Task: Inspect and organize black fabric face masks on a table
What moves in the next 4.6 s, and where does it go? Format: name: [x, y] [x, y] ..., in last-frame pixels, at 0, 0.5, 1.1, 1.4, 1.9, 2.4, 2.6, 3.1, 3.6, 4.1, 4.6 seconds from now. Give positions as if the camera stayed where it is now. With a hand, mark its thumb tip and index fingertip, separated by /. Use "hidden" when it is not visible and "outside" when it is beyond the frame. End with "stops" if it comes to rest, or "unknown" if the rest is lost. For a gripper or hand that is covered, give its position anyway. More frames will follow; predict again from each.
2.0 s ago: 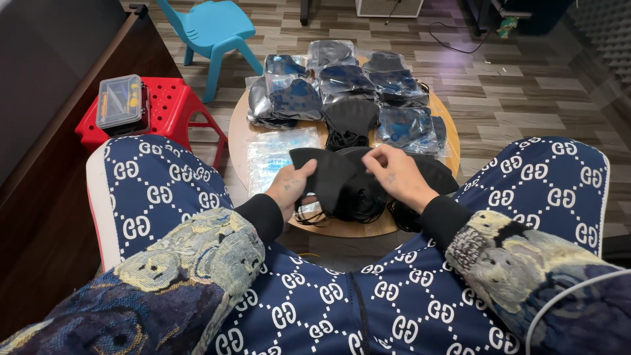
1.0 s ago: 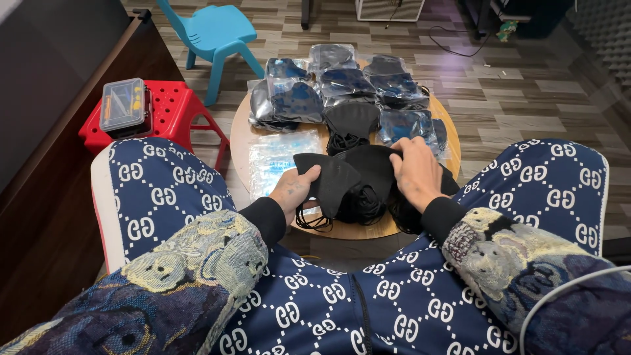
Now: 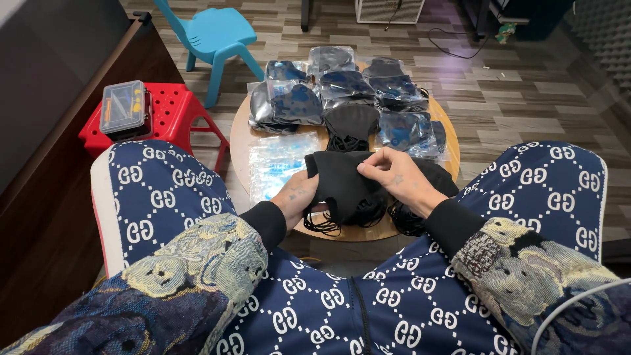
stack of black face masks: [335, 185] [341, 186] [344, 183] [343, 183] [325, 183] [326, 185] [326, 185] [313, 177] [330, 183] [338, 185] [342, 181]
black face mask: [344, 182] [344, 184] [345, 181] [344, 182] [324, 183] [326, 185] [326, 185] [313, 177] hidden hidden hidden
black face mask: hidden hidden hidden hidden [363, 172] [363, 172] [369, 174] [377, 171] [337, 180] [343, 184] [343, 180]
left hand: [342, 161]/[339, 177] [332, 155]/[330, 170] [317, 146]/[328, 143] [326, 146]/[337, 151] [321, 168]/[315, 176] [323, 168]/[315, 176] [321, 168]/[314, 176] [309, 159]/[302, 169] [334, 164]/[331, 172] [329, 147]/[330, 170] [312, 142]/[328, 140]
right hand: [358, 169]/[362, 167] [354, 169]/[355, 172] [357, 163]/[353, 176] [354, 163]/[352, 174] [370, 172]/[374, 167] [379, 179]/[393, 156] [384, 171]/[397, 158] [402, 148]/[398, 147] [360, 166]/[362, 162] [357, 167]/[361, 163] [360, 164]/[352, 174]

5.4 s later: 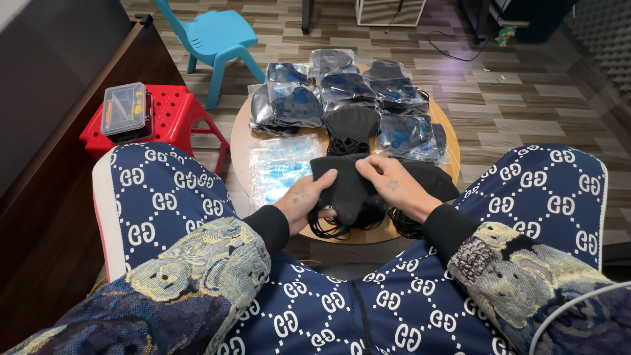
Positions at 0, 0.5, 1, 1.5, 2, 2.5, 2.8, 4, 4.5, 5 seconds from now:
stack of black face masks: [343, 187] [329, 186] [328, 185] [316, 178] [335, 188] [340, 187] [345, 184] [328, 186] stops
black face mask: [343, 187] [329, 186] [328, 185] [314, 177] hidden hidden hidden hidden hidden hidden
black face mask: hidden [369, 174] [369, 175] [361, 182] [345, 185] [345, 186] [346, 183] [328, 185] stops
left hand: [339, 168]/[340, 180] [324, 165]/[319, 177] [324, 164]/[316, 176] [309, 161]/[304, 170] [339, 161]/[338, 175] [333, 155]/[336, 174] [324, 149]/[332, 153] [324, 168]/[318, 176] [323, 167]/[316, 176] [320, 166]/[312, 175]
right hand: [358, 165]/[356, 174] [377, 183]/[390, 161] [386, 173]/[391, 164] [384, 164]/[378, 166] [362, 173]/[366, 171] [359, 168]/[363, 166] [363, 165]/[358, 174] [368, 175]/[372, 170] [380, 180]/[394, 164] [399, 153]/[399, 149]

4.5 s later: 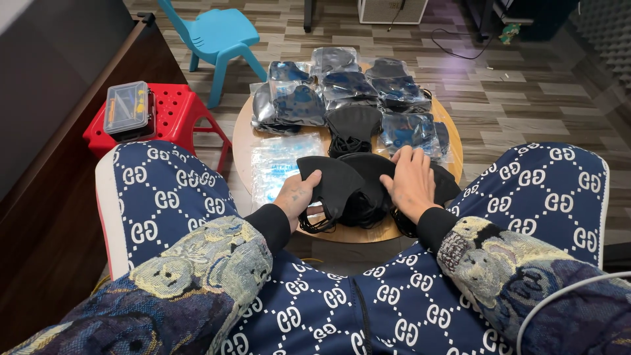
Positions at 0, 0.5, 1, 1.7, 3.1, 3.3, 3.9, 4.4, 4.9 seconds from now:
black face mask: [371, 172] [376, 163] [343, 179] [349, 183] [344, 183] [327, 180] [330, 180] [326, 179] hidden
black face mask: hidden hidden hidden hidden hidden [367, 171] [367, 171] [375, 169] [341, 183]
left hand: [325, 165]/[318, 173] [322, 163]/[314, 173] [323, 162]/[318, 170] [339, 150]/[340, 169] [337, 161]/[337, 173] [322, 162]/[320, 174] [322, 161]/[316, 172] [317, 158]/[310, 169] [327, 159]/[320, 169]
right hand: [382, 178]/[396, 162] [402, 151]/[401, 146] [370, 166]/[364, 161] [363, 167]/[367, 166] [360, 159]/[359, 173] [368, 168]/[372, 171] [382, 178]/[398, 161] [397, 157]/[396, 151] [366, 171]/[362, 167]

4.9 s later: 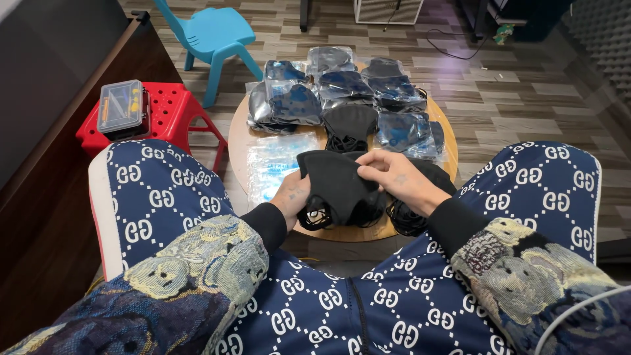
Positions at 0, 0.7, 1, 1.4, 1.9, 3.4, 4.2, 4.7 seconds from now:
stack of black face masks: [327, 183] [340, 185] [341, 184] [342, 177] [344, 182] [323, 179] [327, 180] [338, 181]
black face mask: [337, 182] [345, 182] [344, 183] [343, 176] [344, 182] [323, 179] hidden hidden
black face mask: hidden hidden hidden hidden hidden [369, 170] [342, 181] [342, 179]
left hand: [324, 159]/[317, 169] [336, 141]/[338, 165] [333, 159]/[332, 174] [311, 140]/[325, 139] [333, 154]/[342, 163] [318, 162]/[309, 172] [329, 159]/[320, 167] [329, 138]/[331, 163]
right hand: [363, 171]/[358, 167] [360, 168]/[364, 164] [355, 166]/[357, 167] [360, 160]/[355, 173] [357, 162]/[354, 174] [390, 166]/[393, 159] [363, 171]/[368, 170] [360, 169]/[369, 167]

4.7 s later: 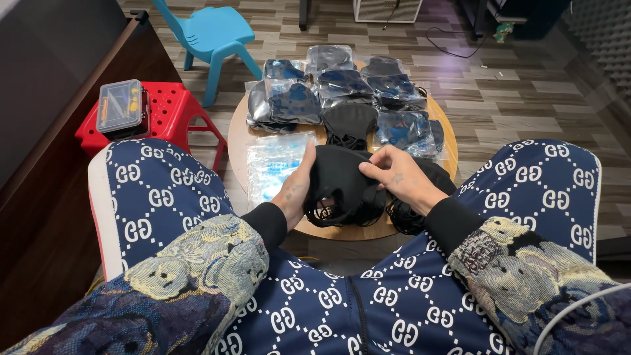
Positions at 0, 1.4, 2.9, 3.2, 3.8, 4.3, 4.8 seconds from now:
stack of black face masks: [338, 180] [342, 181] [314, 173] [317, 173] [336, 183] [341, 181] [341, 177]
black face mask: [342, 178] [343, 181] [314, 173] [310, 169] hidden hidden hidden
black face mask: hidden hidden [375, 161] [348, 180] [344, 181] stops
left hand: [329, 138]/[331, 163] [336, 157]/[338, 169] [313, 157]/[303, 165] [316, 155]/[309, 164] [337, 158]/[334, 169] [330, 154]/[331, 170] [308, 137]/[326, 135]
right hand: [361, 168]/[370, 167] [358, 158]/[356, 174] [405, 145]/[402, 141] [371, 160]/[364, 160] [359, 168]/[367, 168] [357, 160]/[360, 166] [356, 155]/[348, 168]

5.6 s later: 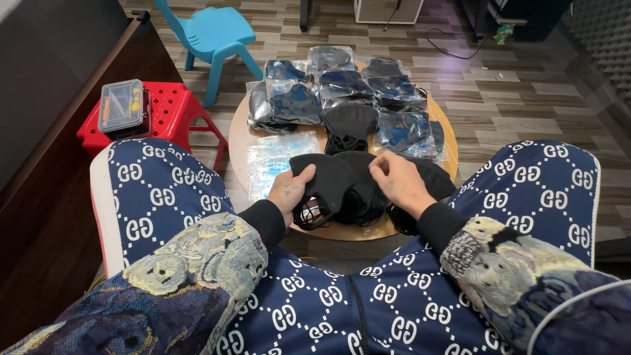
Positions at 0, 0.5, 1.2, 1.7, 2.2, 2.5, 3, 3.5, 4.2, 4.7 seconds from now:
stack of black face masks: [324, 180] [327, 182] [325, 180] [312, 172] [328, 179] [338, 182] [341, 180] [340, 175] [321, 177] [325, 178]
black face mask: [324, 180] [327, 182] [325, 180] [312, 172] hidden hidden hidden hidden hidden hidden
black face mask: [361, 173] [361, 173] [369, 166] [368, 173] [337, 178] [343, 179] [342, 179] [341, 174] [321, 177] [325, 178]
left hand: [323, 161]/[314, 168] [321, 163]/[310, 170] [321, 161]/[307, 169] [305, 156]/[298, 164] [329, 158]/[319, 165] [323, 142]/[324, 162] [323, 142]/[327, 157] [311, 135]/[327, 133] [319, 162]/[313, 172] [325, 163]/[312, 172]
right hand: [370, 167]/[372, 169] [377, 182]/[390, 161] [386, 164]/[391, 155] [392, 153]/[385, 154] [361, 169]/[365, 165] [359, 169]/[366, 168] [358, 160]/[356, 174] [361, 155]/[353, 175] [365, 170]/[369, 170] [374, 182]/[387, 162]

